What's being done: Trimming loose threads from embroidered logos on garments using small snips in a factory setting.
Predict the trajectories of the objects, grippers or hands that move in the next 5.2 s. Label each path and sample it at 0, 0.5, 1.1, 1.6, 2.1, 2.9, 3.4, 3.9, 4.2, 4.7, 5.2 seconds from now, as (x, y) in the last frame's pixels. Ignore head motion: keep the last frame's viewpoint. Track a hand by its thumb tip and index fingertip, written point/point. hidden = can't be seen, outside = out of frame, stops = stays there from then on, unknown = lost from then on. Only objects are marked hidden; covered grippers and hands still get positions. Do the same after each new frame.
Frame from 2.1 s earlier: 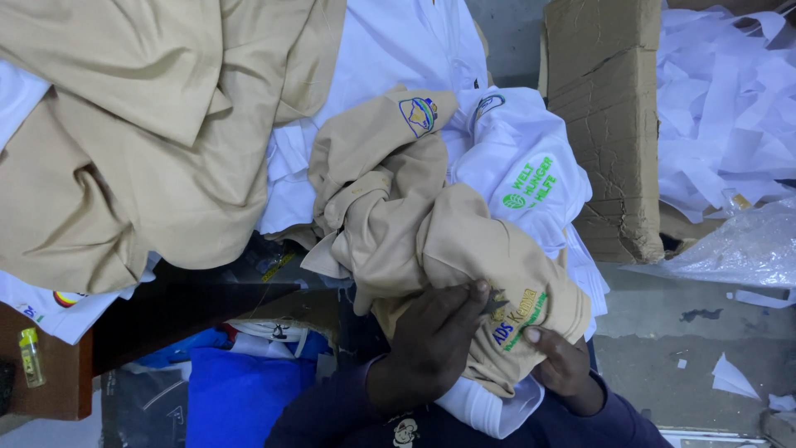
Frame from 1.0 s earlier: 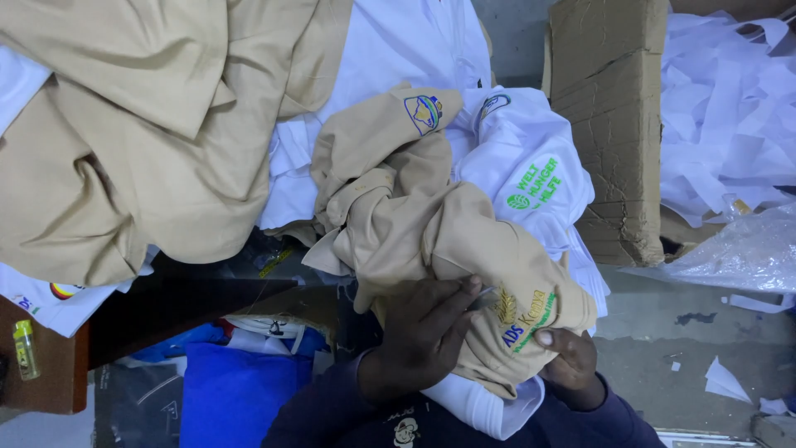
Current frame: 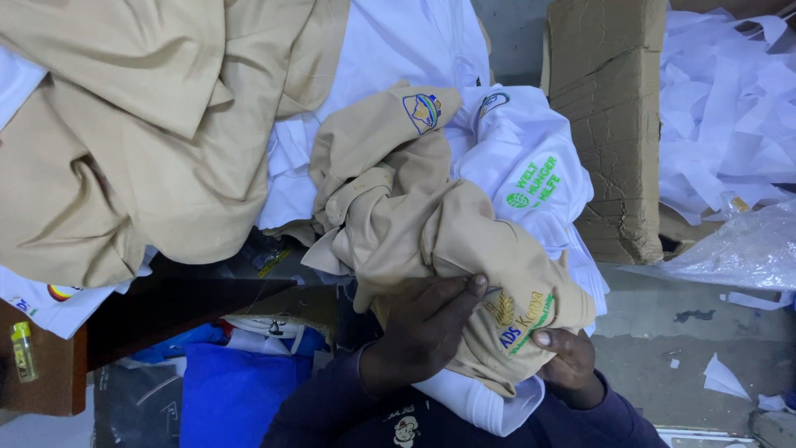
left hand: (470, 303)/(483, 282) (464, 297)/(477, 277) (486, 320)/(492, 288) (484, 316)/(492, 288) (481, 316)/(491, 283) (475, 299)/(493, 285) (481, 306)/(489, 285) (478, 300)/(491, 282) (481, 303)/(492, 284) stops
right hand: (539, 334)/(517, 271) (537, 334)/(521, 277) (529, 333)/(528, 276) (525, 330)/(524, 281) (524, 327)/(528, 277) (523, 326)/(527, 276) (523, 326)/(531, 276) (521, 327)/(529, 282) (521, 327)/(530, 281) (525, 319)/(539, 272) (523, 321)/(540, 273)

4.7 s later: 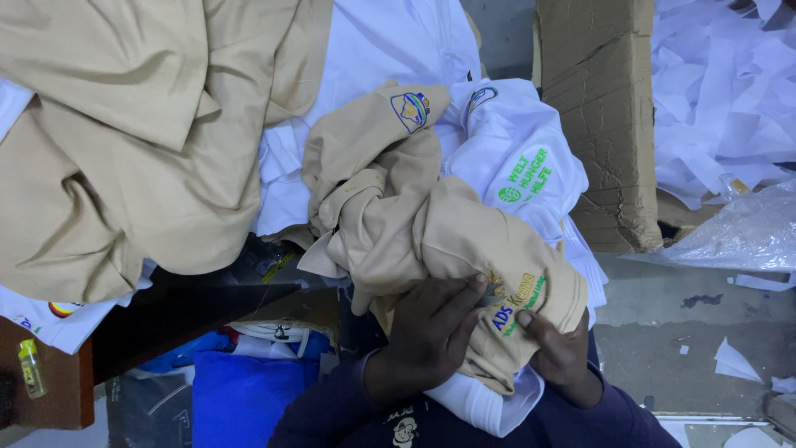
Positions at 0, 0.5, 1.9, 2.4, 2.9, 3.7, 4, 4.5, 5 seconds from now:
left hand: (477, 311)/(483, 281) (473, 307)/(485, 283) (476, 305)/(486, 284) (473, 307)/(484, 283) (462, 305)/(488, 287) (472, 306)/(484, 283) (473, 306)/(484, 283) (469, 307)/(485, 286) (467, 308)/(489, 294)
right hand: (520, 315)/(533, 267) (519, 317)/(534, 268) (529, 303)/(528, 263) (525, 305)/(527, 265) (522, 310)/(530, 267) (528, 300)/(525, 268) stops

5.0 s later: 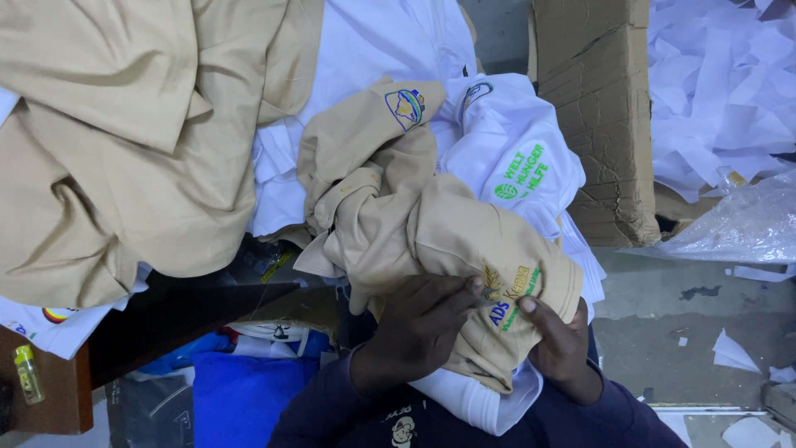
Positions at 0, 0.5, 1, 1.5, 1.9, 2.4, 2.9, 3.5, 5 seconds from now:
small metal thread snips: (481, 297) (485, 298) (481, 296) (480, 297) (484, 302) (481, 300) (480, 300) hidden (458, 313)
left hand: (464, 307)/(486, 293) (472, 305)/(491, 288) (463, 301)/(480, 287) (464, 305)/(482, 285) (472, 309)/(484, 286) (458, 311)/(488, 294) (461, 307)/(485, 289) (456, 342)/(477, 327) (455, 328)/(448, 282)
right hand: (525, 301)/(523, 261) (523, 303)/(524, 260) (522, 302)/(523, 263) (525, 297)/(521, 266) (526, 293)/(521, 264) (525, 295)/(518, 262) (520, 301)/(513, 264) (507, 343)/(488, 305) (494, 317)/(491, 294)

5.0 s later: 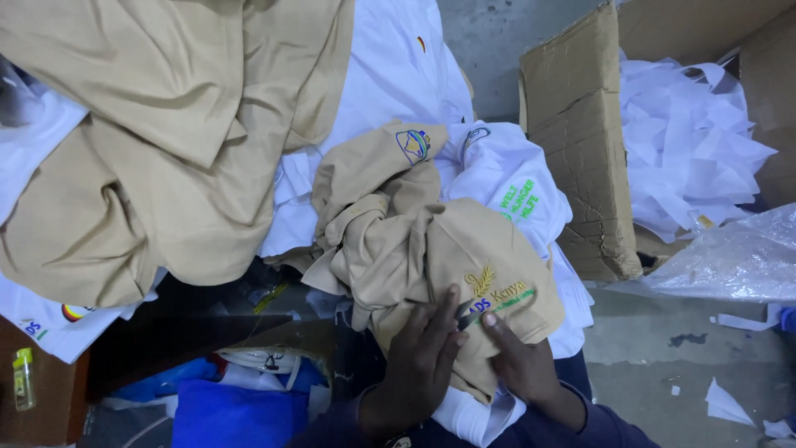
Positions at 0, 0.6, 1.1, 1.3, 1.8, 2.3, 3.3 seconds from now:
small metal thread snips: (461, 317) (470, 312) (465, 311) (461, 310) (462, 305) (454, 298) (464, 298)
left hand: (458, 332)/(453, 288) (473, 327)/(461, 289) (462, 319)/(456, 293) (463, 319)/(449, 290) (461, 309)/(457, 286) (446, 307)/(454, 287) (452, 305)/(466, 284)
right hand: (492, 337)/(489, 311) (496, 340)/(500, 304) (519, 302)/(475, 281) (517, 303)/(475, 282) (516, 303)/(476, 276) (522, 331)/(502, 296) (513, 321)/(486, 287)

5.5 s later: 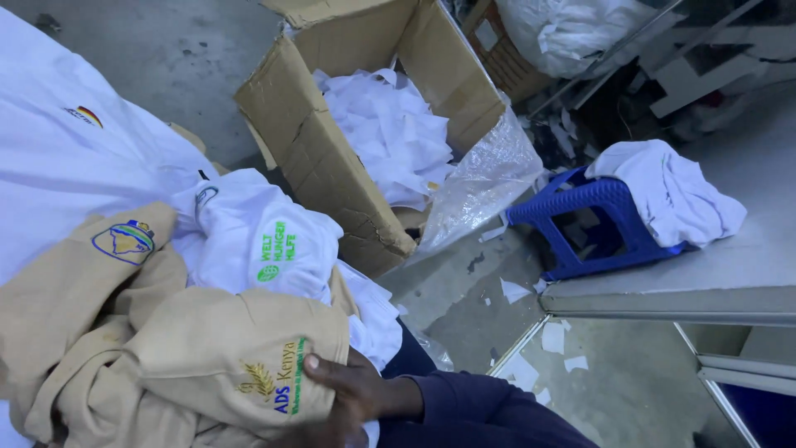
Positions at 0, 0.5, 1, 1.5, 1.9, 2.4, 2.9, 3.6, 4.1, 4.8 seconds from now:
beige embroidered polo shirt: (155, 351) (202, 376) (184, 376) (188, 373) (184, 379) (192, 375) (190, 379) (188, 380) (189, 382) (193, 374)
small metal thread snips: hidden (138, 447) (244, 433) (279, 435) outside (294, 438) (276, 426) (291, 441) outside (288, 421)
right hand: (307, 358)/(271, 344) (319, 357)/(297, 333) (297, 358)/(279, 331) (301, 368)/(293, 340) (297, 369)/(287, 354) (303, 365)/(295, 335) (301, 369)/(291, 346) (300, 370)/(292, 345) (302, 369)/(293, 347) (311, 356)/(300, 324)

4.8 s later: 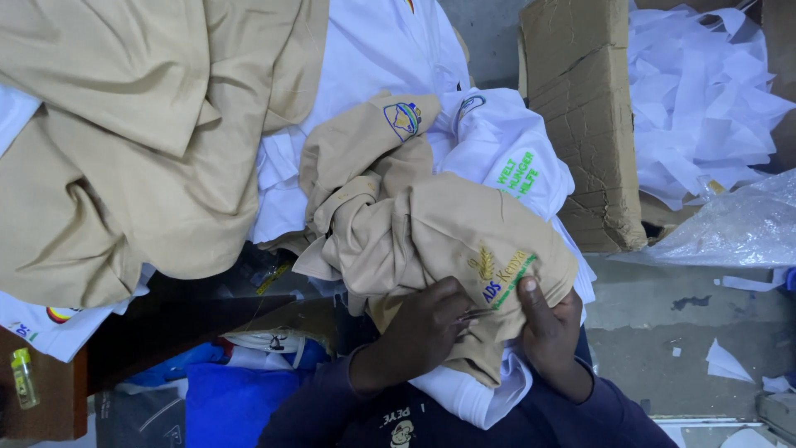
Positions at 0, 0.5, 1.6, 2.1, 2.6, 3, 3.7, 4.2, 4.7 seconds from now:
small metal thread snips: (471, 316) (483, 305) (476, 298) (476, 298) (479, 299) stops
left hand: (467, 319)/(471, 314) (468, 313)/(486, 279) (462, 309)/(484, 284) (460, 309)/(483, 282) (466, 302)/(486, 289) (463, 302)/(485, 283) (463, 310)/(488, 283) (461, 309)/(486, 287) (470, 308)/(490, 287)
right hand: (524, 280)/(521, 247) (525, 280)/(500, 265) (517, 277)/(498, 260) (517, 278)/(497, 266) (515, 278)/(494, 259) (514, 278)/(494, 255) (518, 285)/(504, 254) (515, 287)/(503, 253) (516, 287)/(509, 251)

